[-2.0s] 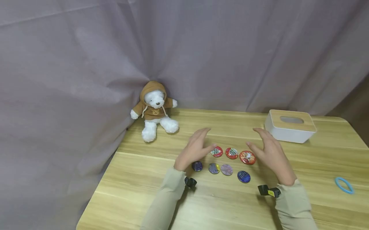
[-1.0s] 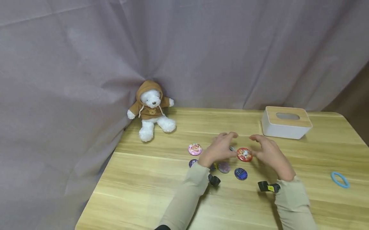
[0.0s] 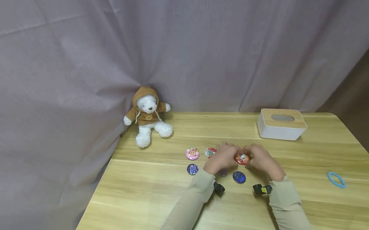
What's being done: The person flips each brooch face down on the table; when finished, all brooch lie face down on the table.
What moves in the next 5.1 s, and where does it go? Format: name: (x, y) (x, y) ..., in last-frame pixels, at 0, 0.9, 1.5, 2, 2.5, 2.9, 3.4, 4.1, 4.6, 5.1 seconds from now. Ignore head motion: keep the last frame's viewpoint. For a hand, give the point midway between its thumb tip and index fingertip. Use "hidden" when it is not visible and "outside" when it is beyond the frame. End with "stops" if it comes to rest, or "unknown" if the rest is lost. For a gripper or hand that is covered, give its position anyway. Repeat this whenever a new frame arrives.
left hand: (244, 159) (243, 158) (243, 151) (244, 152) (245, 152) (244, 154) (242, 155) (227, 154) stops
right hand: (249, 159) (251, 160) (251, 153) (255, 156) (256, 156) (254, 155) (253, 153) (234, 154) stops

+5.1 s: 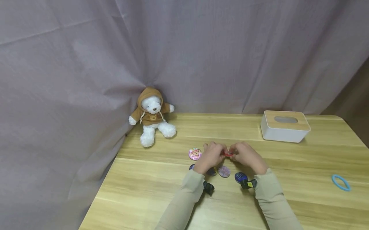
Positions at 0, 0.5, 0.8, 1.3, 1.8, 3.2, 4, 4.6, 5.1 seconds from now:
left hand: (231, 155) (232, 150) (233, 150) (232, 153) (231, 153) (214, 152) stops
right hand: (236, 156) (238, 151) (239, 153) (239, 153) (238, 153) (222, 153) (223, 155) (222, 152) (222, 152)

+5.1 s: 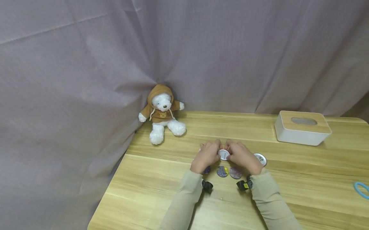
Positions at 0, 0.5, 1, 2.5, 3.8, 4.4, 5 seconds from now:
left hand: (224, 152) (226, 153) (226, 154) (206, 154) stops
right hand: (233, 153) (234, 153) (233, 154) (213, 155) (215, 150) stops

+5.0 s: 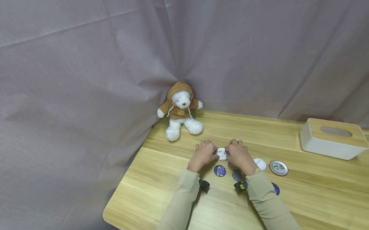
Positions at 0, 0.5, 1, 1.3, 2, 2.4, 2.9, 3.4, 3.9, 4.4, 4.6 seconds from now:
left hand: (223, 155) (222, 153) (222, 160) (221, 167) (221, 169) (223, 169) (222, 165) (220, 168) (228, 165) (237, 169) (237, 174)
right hand: (233, 153) (235, 153) (233, 165) (230, 172) (228, 172) (228, 169) (230, 168) (229, 169) (236, 164) (249, 173) (251, 176)

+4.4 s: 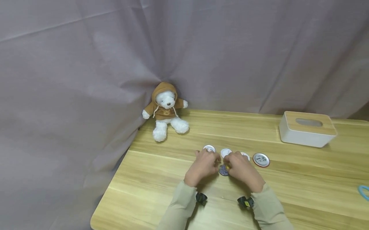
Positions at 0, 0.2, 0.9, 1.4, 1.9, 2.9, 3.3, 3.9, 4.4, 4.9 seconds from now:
left hand: (223, 165) (223, 169) (225, 170) (224, 167) (223, 166) (224, 165) (232, 161) (238, 174) (238, 174) (240, 172)
right hand: (234, 167) (236, 170) (236, 170) (232, 168) (232, 164) (236, 166) (241, 165) (250, 174) stops

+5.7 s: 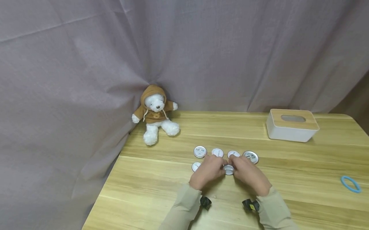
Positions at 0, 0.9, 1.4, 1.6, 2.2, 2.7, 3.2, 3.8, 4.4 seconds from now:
left hand: (230, 170) (230, 169) (240, 167) (247, 167) (247, 174) (247, 180) (246, 175) (247, 169) (245, 172)
right hand: (238, 167) (239, 168) (246, 167) (252, 168) (257, 177) (256, 181) (255, 179) (252, 173) (254, 172)

